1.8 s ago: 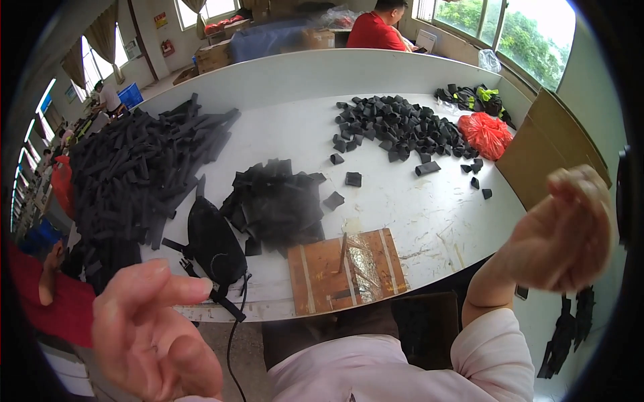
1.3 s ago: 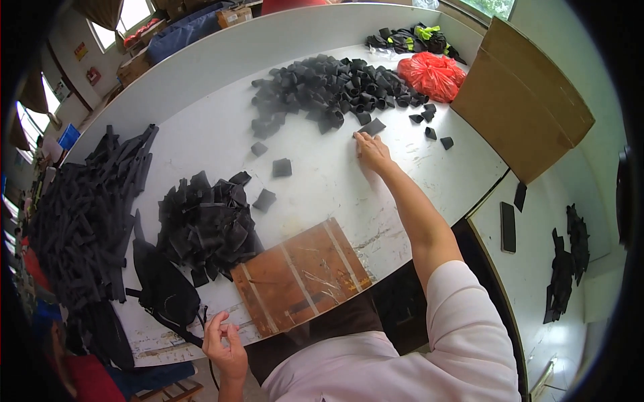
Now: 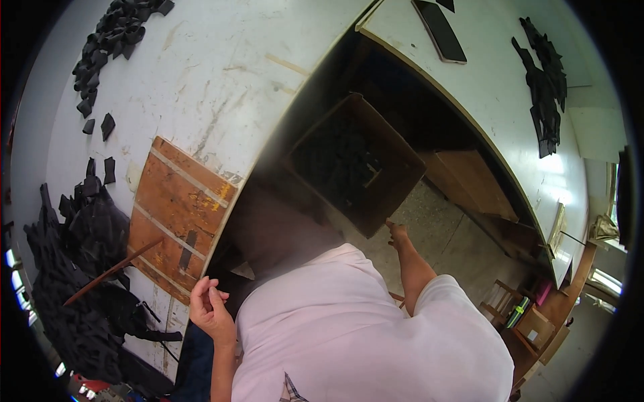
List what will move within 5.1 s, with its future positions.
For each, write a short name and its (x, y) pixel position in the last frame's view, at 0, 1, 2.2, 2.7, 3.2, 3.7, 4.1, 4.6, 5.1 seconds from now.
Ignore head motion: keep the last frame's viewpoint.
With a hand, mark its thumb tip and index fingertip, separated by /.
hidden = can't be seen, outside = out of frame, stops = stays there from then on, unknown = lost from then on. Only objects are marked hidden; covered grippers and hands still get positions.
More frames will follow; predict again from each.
small black fabric sleeve: (109, 171) (109, 171) (116, 194) (168, 282) (172, 258) (159, 251) (153, 240) (146, 269) (112, 267)
left hand: (211, 288)/(206, 278) (264, 239)/(267, 230) (116, 199)/(109, 196) (176, 293)/(137, 268) (151, 267)/(152, 265) (143, 270)/(148, 266) (164, 265)/(160, 264) (139, 282)/(123, 275) (95, 288)/(88, 276)
right hand: (388, 223)/(395, 227) (395, 303)/(393, 298) (187, 195)/(188, 198) (177, 289)/(162, 275) (173, 283)/(158, 266) (175, 255)/(151, 251) (164, 271)/(145, 262) (126, 273)/(132, 273) (80, 272)/(96, 274)

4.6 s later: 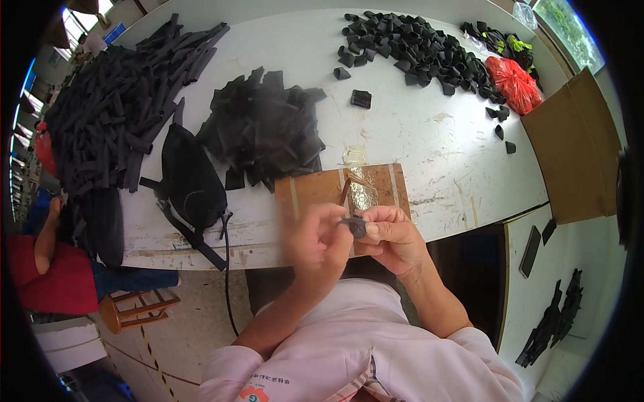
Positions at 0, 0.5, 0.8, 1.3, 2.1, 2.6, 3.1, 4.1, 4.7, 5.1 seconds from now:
small black fabric sleeve: (355, 227) (342, 196) (340, 190) (347, 195) (332, 189) (327, 192) (373, 178) (413, 88) stops
small black fabric sleeve: (360, 98) (360, 98) (360, 98) (360, 98) (360, 98) (360, 98) (360, 98) (360, 98) (369, 143) (384, 238)
left hand: (346, 229)/(343, 211) (321, 189)/(327, 175) (319, 181)/(325, 167) (340, 188)/(343, 179) (334, 194)/(330, 169) (332, 198)/(333, 198) (359, 202)/(350, 186) (351, 221)/(347, 216) (356, 235)/(356, 225) (375, 233)/(377, 230)
right hand: (367, 220)/(364, 223) (354, 174)/(347, 189) (346, 169)/(340, 185) (339, 216)/(350, 175) (344, 199)/(350, 185) (350, 193)/(349, 186) (394, 187)/(380, 202) (427, 84)/(431, 81) (379, 136)/(370, 137) (389, 225)/(388, 205)

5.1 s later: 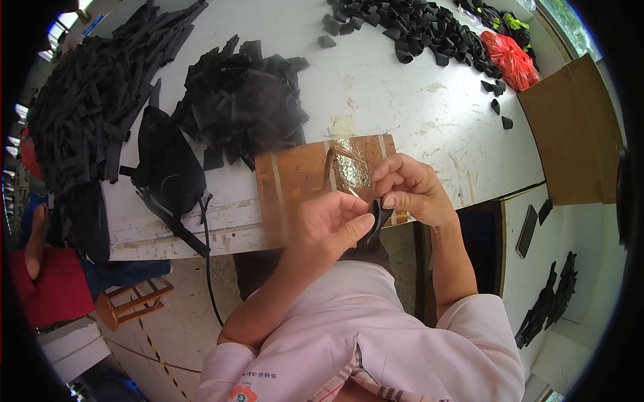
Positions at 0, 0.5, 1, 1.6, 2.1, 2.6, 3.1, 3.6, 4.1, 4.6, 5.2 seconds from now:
small black fabric sleeve: (375, 219) (339, 200) (331, 208) (327, 159) (323, 150) (301, 150) (317, 151) (418, 59) (398, 59) stops
small black fabric sleeve: hidden hidden hidden hidden hidden hidden hidden hidden (265, 162) (274, 162) (306, 180)
left hand: (365, 214)/(367, 209) (338, 207)/(337, 207) (318, 203)/(314, 193) (310, 159)/(302, 127) (324, 159)/(326, 136) (258, 158)/(264, 144) (318, 162)/(320, 152) (272, 115)/(259, 106) (272, 166)/(256, 168) (283, 179)/(282, 175) (293, 184)/(293, 187)
right hand: (380, 204)/(379, 181) (343, 210)/(347, 200) (345, 197)/(337, 202) (329, 136)/(333, 159) (325, 142)/(325, 159) (323, 166)/(335, 153) (332, 170)/(337, 160) (420, 89)/(397, 95) (339, 199)/(334, 214) (345, 210)/(338, 223) (310, 205)/(315, 200)

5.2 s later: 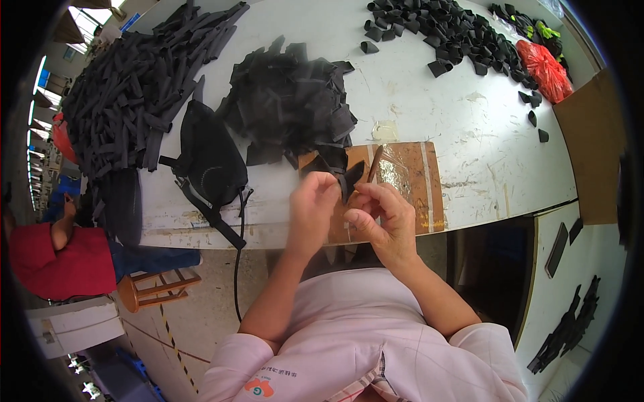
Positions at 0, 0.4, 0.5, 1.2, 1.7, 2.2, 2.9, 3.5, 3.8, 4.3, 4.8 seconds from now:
small black fabric sleeve: (349, 181) (363, 192) (370, 197) (391, 189) (392, 164) (368, 150) (378, 163) (358, 154) (441, 60) (460, 80) (460, 80)
small black fabric sleeve: hidden hidden hidden hidden hidden hidden hidden hidden hidden (303, 161) (360, 195)
left hand: (337, 184)/(336, 187) (353, 195)/(344, 189) (358, 198)/(346, 186) (369, 184)/(376, 179) (365, 165)/(378, 142) (339, 134)/(350, 126) (371, 158)/(370, 148) (360, 168)/(358, 159) (329, 161)/(326, 162) (320, 178)/(317, 175) (360, 205)/(362, 206)
right hand: (352, 206)/(358, 201) (372, 204)/(372, 195) (380, 198)/(382, 191) (408, 169)/(399, 193) (417, 140)/(408, 166) (392, 123)/(391, 153) (367, 184)/(383, 146) (375, 171)/(384, 163) (456, 93)/(438, 99) (373, 210)/(371, 215) (363, 221)/(371, 201)

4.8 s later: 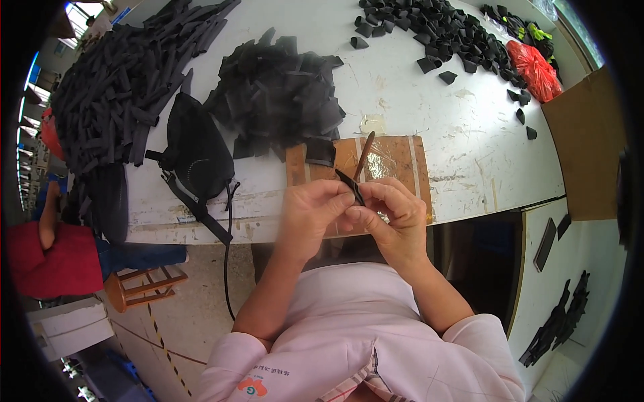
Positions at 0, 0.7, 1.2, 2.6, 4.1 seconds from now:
small black fabric sleeve: (349, 186) (351, 192) (352, 194) (357, 149) (348, 152)
left hand: (349, 196)/(351, 197) (353, 200)/(352, 198) (352, 201)/(349, 200) (336, 134)/(345, 119) (316, 152)/(322, 141)
right hand: (352, 211)/(360, 192) (362, 205)/(363, 195) (360, 208)/(364, 200) (373, 120)/(374, 152) (366, 163)/(373, 149)

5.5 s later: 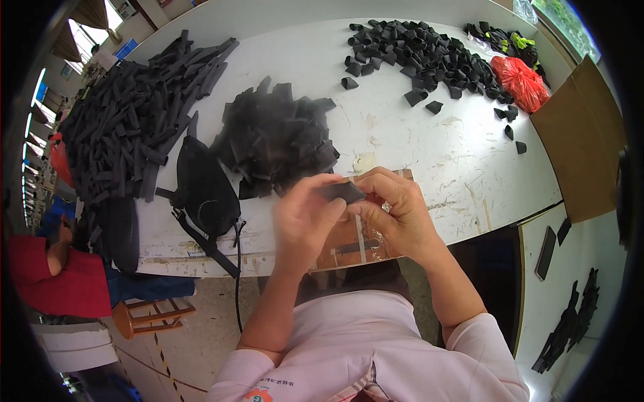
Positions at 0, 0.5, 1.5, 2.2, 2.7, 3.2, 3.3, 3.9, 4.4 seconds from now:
small black fabric sleeve: (342, 192) (414, 85) (393, 100) stops
small black fabric sleeve: hidden (319, 190) (360, 231) (348, 225) (350, 225) (349, 194) (347, 190) (333, 187) (335, 183)
left hand: (340, 199)/(341, 185) (315, 200)/(311, 190) (344, 234)/(347, 224) (346, 228)/(342, 227) (338, 227)/(335, 217) (330, 185)/(335, 173) (332, 185)/(330, 166) (302, 185)/(310, 179) (311, 178)/(315, 168)
right hand: (353, 207)/(358, 197) (420, 129)/(409, 133) (365, 220)/(355, 223) (351, 231)/(353, 223) (362, 211)/(358, 226) (356, 167)/(351, 189) (356, 166)/(351, 185) (351, 197)/(357, 188) (357, 195)/(360, 191)

